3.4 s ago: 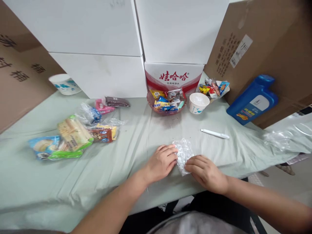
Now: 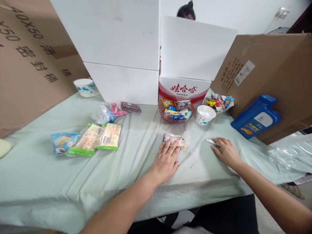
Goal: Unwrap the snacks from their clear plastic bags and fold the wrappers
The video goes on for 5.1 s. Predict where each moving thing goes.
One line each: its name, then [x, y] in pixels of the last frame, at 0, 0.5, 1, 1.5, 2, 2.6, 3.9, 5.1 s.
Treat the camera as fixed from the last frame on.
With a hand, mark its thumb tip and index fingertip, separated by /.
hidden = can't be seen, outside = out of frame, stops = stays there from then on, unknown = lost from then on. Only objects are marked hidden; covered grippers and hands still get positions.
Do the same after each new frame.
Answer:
clear plastic wrapper: [176, 140] [175, 142] [179, 140] [167, 140] [159, 133] [163, 152] [184, 154] [175, 155]
brown and yellow snack packets: [175, 140] [174, 141] [176, 141] [171, 142] [173, 143] [184, 149] [183, 112] [183, 112]
white utility knife: [215, 144] [183, 140] [218, 145] [221, 146] stops
left hand: [178, 161]/[181, 149] [173, 154]/[176, 148] [169, 150]/[170, 151] [150, 148]/[146, 147] [171, 157]/[171, 159] [170, 169]/[166, 149] [163, 179]/[166, 183] [150, 148]/[151, 144]
right hand: [213, 146]/[211, 142] [186, 144]/[181, 140] [207, 143]/[206, 136] [182, 143]/[178, 136] [170, 144]/[168, 137] [184, 158]/[180, 141] [215, 171]/[210, 172] [200, 147]/[199, 146]

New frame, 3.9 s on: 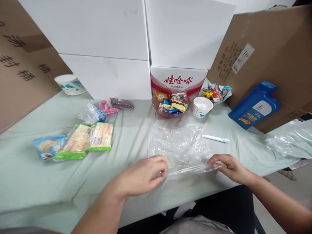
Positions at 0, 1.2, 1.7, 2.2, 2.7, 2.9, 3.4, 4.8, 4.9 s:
clear plastic wrapper: [180, 150] [172, 150] [177, 149] [181, 150] [183, 151] [184, 153] [185, 153] [180, 150] [179, 150]
left hand: [159, 177]/[163, 181] [146, 145]/[147, 141] [159, 144]/[158, 143] [173, 166]/[174, 146] [170, 165]/[167, 141] [167, 173]/[169, 145] [163, 175]/[163, 168] [149, 148]/[151, 146] [149, 148]/[151, 146]
right hand: [212, 164]/[208, 166] [197, 140]/[196, 139] [197, 140]/[197, 139] [203, 138]/[201, 134] [203, 165]/[202, 144] [213, 167]/[211, 156] [218, 164]/[213, 162] [209, 142]/[206, 142] [209, 141]/[206, 141]

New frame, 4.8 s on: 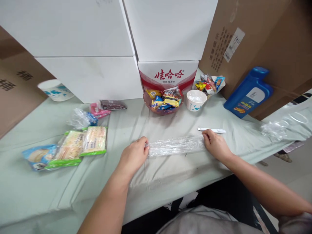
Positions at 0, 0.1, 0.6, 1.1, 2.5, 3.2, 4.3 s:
clear plastic wrapper: [176, 146] [176, 146] [177, 141] [177, 146] [180, 154] [178, 151] [173, 146]
left hand: [145, 147]/[147, 144] [145, 147]/[147, 144] [162, 150]/[164, 145] [155, 147]/[154, 141] [175, 173]/[181, 166] [174, 162]/[177, 160] [166, 148]/[167, 144]
right hand: [204, 135]/[202, 135] [204, 134]/[202, 134] [192, 139]/[188, 132] [200, 169]/[195, 147] [174, 141]/[173, 137] [178, 139]/[177, 137] [178, 144]/[174, 140]

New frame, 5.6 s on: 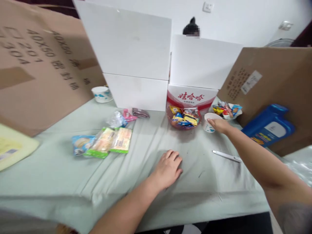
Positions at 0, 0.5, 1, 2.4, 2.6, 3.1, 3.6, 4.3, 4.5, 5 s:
white utility knife: [227, 156] [227, 156] [227, 156] [196, 157] [219, 159] [234, 167] stops
small green-edged cracker packet: [121, 140] [121, 140] [123, 137] [187, 156] [187, 156] [186, 156] [187, 156] [183, 154] [184, 146] [192, 104]
clear plastic wrapper: [121, 139] [121, 139] [123, 136] [187, 156] [190, 156] [187, 154] [187, 153] [187, 161] [189, 168] [187, 162]
left hand: [181, 170]/[182, 162] [183, 170]/[180, 162] [182, 166]/[183, 155] [178, 160]/[182, 151] [175, 156]/[177, 155] [177, 165]/[181, 164] [180, 158]/[181, 145] [186, 178]/[184, 179] [183, 182]/[181, 182] [190, 179]/[185, 176]
right hand: [207, 118]/[209, 121] [168, 122]/[169, 117] [128, 145]/[124, 135] [198, 159]/[194, 154] [222, 160]/[217, 156] [199, 177]/[192, 173] [196, 155]/[193, 150] [186, 161]/[181, 149] [189, 152]/[184, 141] [196, 110]/[197, 100]

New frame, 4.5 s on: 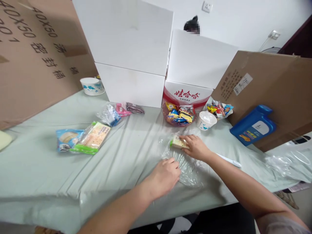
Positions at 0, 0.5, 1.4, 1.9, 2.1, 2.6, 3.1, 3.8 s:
small green-edged cracker packet: [179, 143] [189, 102] [187, 105] stops
clear plastic wrapper: [184, 164] [182, 158] [183, 158] [187, 158] [189, 163] [187, 162] [187, 155] [186, 160]
left hand: [178, 178]/[175, 178] [185, 174]/[180, 172] [181, 175]/[178, 164] [164, 178]/[165, 182] [166, 182]/[169, 185] [168, 181]/[170, 185] [165, 168]/[165, 168] [153, 144]/[154, 142]
right hand: [184, 149]/[180, 138] [192, 108]/[193, 98] [186, 134]/[180, 132] [209, 190]/[201, 179] [215, 184]/[201, 165] [181, 140]/[180, 132] [213, 188]/[205, 176] [217, 180]/[217, 182]

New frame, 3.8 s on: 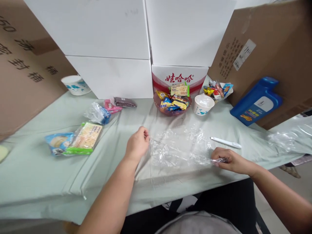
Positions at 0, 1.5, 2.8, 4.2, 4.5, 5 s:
clear plastic wrapper: [181, 148] [177, 139] [178, 137] [176, 140] stops
left hand: [148, 137]/[149, 134] [152, 134]/[152, 135] [153, 142]/[162, 144] [167, 156]/[172, 153] [169, 162]/[169, 159] [170, 152]/[172, 140]
right hand: [215, 164]/[215, 165] [201, 134]/[201, 127] [192, 146]/[188, 143] [188, 137]/[182, 134] [187, 141]/[181, 132] [178, 154]/[174, 137]

